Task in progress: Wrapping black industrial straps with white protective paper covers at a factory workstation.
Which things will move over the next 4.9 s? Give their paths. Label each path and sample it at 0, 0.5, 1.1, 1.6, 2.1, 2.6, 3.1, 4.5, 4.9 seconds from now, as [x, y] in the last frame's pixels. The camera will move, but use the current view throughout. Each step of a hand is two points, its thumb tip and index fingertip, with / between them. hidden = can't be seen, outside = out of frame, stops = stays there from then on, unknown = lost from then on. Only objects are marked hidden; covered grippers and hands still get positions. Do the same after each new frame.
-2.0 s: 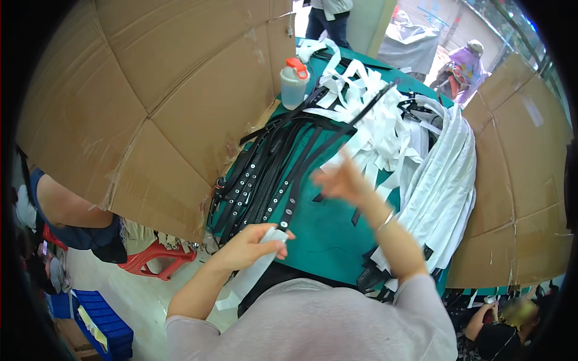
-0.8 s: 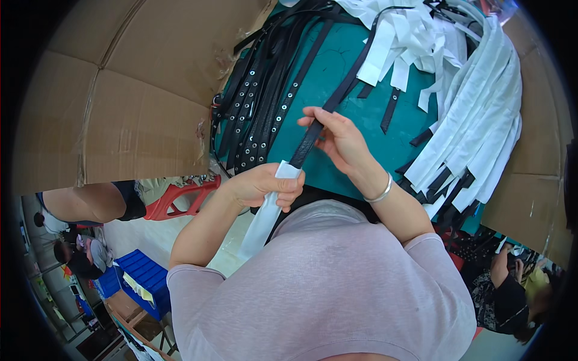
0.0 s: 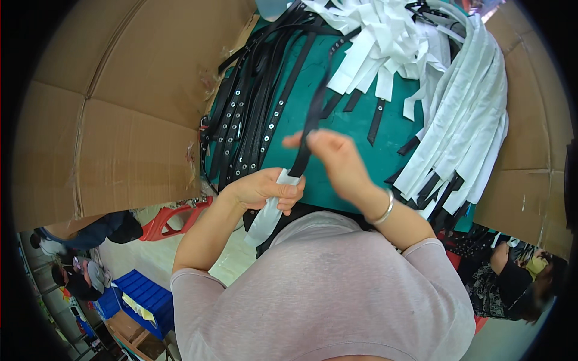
black strap with eyelets: [309, 135] [310, 138] [303, 143] [299, 145] [293, 94] [348, 110] [355, 113] [371, 138] [415, 162]
white paper sleeve: [269, 215] [262, 222] [258, 221] [266, 206] [263, 185] [281, 190] [288, 194] [341, 198] [361, 201]
left hand: [296, 190]/[290, 194] [287, 205]/[279, 207] [287, 194]/[292, 191] [271, 212]/[281, 179] [248, 188]/[276, 203] [276, 181]/[305, 191] [288, 183]/[309, 199] [364, 157]/[366, 155] [402, 165]/[402, 162]
right hand: [308, 138]/[293, 142] [310, 132]/[305, 125] [287, 173]/[279, 160] [288, 166]/[280, 152] [283, 129]/[267, 116] [323, 149]/[319, 129] [329, 146]/[320, 137] [457, 195]/[459, 190] [463, 213]/[464, 215]

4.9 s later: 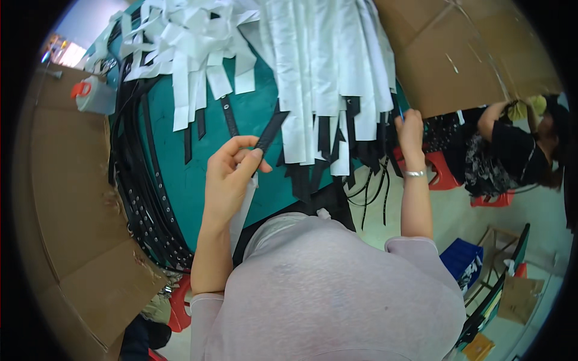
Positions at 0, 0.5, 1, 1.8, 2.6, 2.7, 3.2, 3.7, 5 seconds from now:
black strap with eyelets: [270, 133] [239, 144] [227, 144] [226, 145] [229, 149] [229, 148] [222, 145] [223, 140] [172, 147]
white paper sleeve: [240, 215] [209, 222] [205, 216] [201, 215] [205, 215] [205, 214] [197, 232] [207, 224] [203, 224]
blue-handled thread snips: [399, 108] [284, 139] [237, 152] [264, 111] [253, 127] [251, 128] [273, 126] [246, 143] [400, 98]
left hand: [254, 151]/[258, 144] [224, 156]/[230, 140] [214, 162]/[210, 145] [213, 165]/[209, 148] [217, 167]/[213, 148] [216, 167]/[213, 148] [210, 164]/[213, 146] [199, 149]/[213, 140] [165, 153]/[188, 140]
right hand: [400, 116]/[403, 117] [293, 142]/[288, 126] [250, 156]/[249, 138] [277, 115]/[273, 110] [264, 131]/[262, 116] [262, 132]/[261, 118] [276, 132]/[272, 114] [247, 145]/[249, 126] [391, 102]/[396, 97]

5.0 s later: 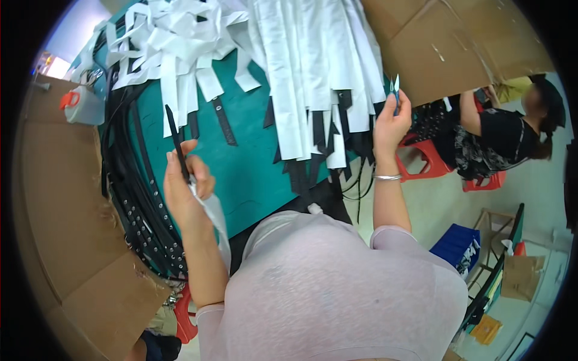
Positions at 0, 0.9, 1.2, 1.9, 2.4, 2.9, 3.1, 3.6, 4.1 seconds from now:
black strap with eyelets: [177, 144] outside [287, 173] hidden hidden hidden hidden hidden hidden
white paper sleeve: [215, 221] [195, 126] [232, 34] [248, 43] hidden hidden hidden hidden hidden
blue-handled thread snips: [396, 94] [394, 113] [393, 119] stops
white paper sleeve: hidden hidden [157, 105] [155, 119] [159, 309] outside [169, 336] [190, 252] [189, 262]
black strap with eyelets: hidden hidden hidden hidden hidden [146, 179] [137, 175] [127, 174] [176, 160]
left hand: [171, 151]/[194, 137] [229, 250]/[232, 237] [271, 152]/[274, 139] [166, 173]/[148, 157] outside outside [170, 321]/[166, 317] [185, 208]/[185, 204] [179, 235]/[187, 224]
right hand: [387, 97]/[392, 93] outside unknown

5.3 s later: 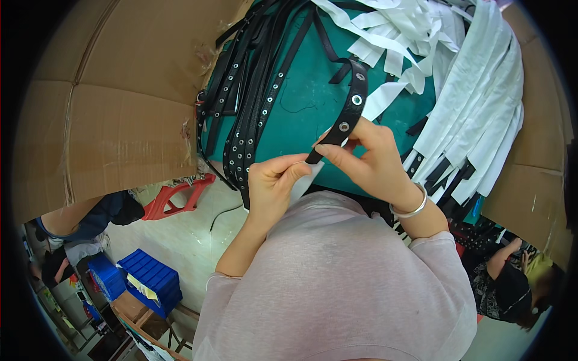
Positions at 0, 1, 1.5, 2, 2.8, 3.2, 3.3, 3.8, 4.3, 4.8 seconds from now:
white paper sleeve: [303, 183] [272, 192] [262, 197] [256, 200] [253, 173] [255, 127] [267, 112] [257, 72] [200, 187] [237, 204]
black strap with eyelets: [354, 95] [301, 85] [309, 95] [301, 98] [318, 64] outside outside [336, 32] [308, 56] [285, 85]
left hand: [305, 166]/[304, 158] [276, 149]/[279, 152] [270, 188]/[284, 189] [260, 165]/[288, 170] [262, 128]/[302, 133] [342, 21]/[365, 47] outside unknown
right hand: [323, 149]/[326, 137] [287, 136]/[285, 140] [305, 87]/[286, 97] [305, 83]/[285, 87] [342, 31]/[322, 21] unknown

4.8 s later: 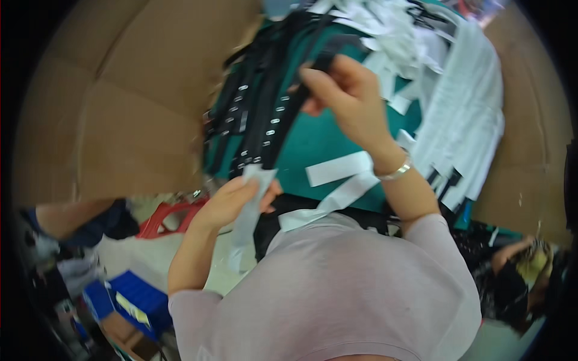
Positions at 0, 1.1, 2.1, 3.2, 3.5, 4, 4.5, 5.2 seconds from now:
white paper sleeve: [247, 217] [263, 205] [263, 202] [332, 145] [422, 118] [443, 112] hidden hidden
black strap with eyelets: [296, 104] [303, 127] [303, 122] [424, 68] [340, 207] hidden hidden hidden
white paper sleeve: [357, 180] [357, 180] [357, 180] [357, 180] [357, 180] [353, 160] [256, 199] [232, 248]
black strap with eyelets: hidden hidden hidden hidden hidden [289, 80] [299, 94] [318, 98]
left hand: [255, 180]/[273, 189] [264, 187]/[285, 202] [273, 166]/[296, 190] [317, 186]/[324, 175] [338, 182]/[340, 170] [311, 182]/[303, 171] [161, 238]/[152, 230] [304, 195]/[305, 192]
right hand: [301, 79]/[300, 81] [282, 149]/[278, 146] [315, 83]/[294, 89] [377, 89]/[372, 80] unknown

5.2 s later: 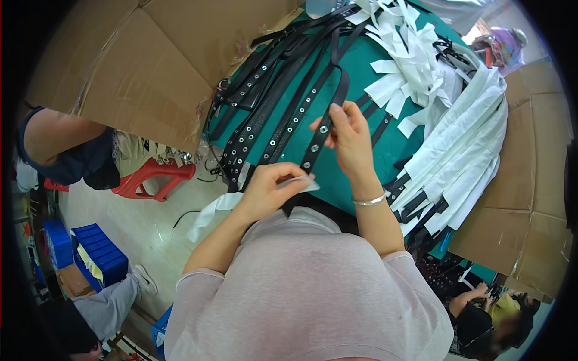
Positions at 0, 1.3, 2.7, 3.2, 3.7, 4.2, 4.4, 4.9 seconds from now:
white paper sleeve: [221, 204] [259, 176] [253, 188] [238, 209] [238, 182] [252, 182] [244, 192] [243, 170]
black strap with eyelets: [340, 95] [397, 119] [334, 121] [294, 115] [298, 109] [303, 102] [306, 101] [310, 103]
left hand: [300, 181]/[302, 179] [298, 177]/[291, 167] [263, 195]/[261, 213] [261, 196]/[254, 209] [277, 175]/[270, 184] [274, 176]/[267, 186] [266, 185]/[259, 194] [274, 172]/[270, 183]
right hand: [331, 109]/[326, 115] [332, 149]/[332, 147] [306, 140]/[298, 141] [274, 151]/[282, 160] [278, 141]/[273, 134] [300, 107]/[292, 107] [293, 110]/[289, 116] [282, 128]/[286, 119]

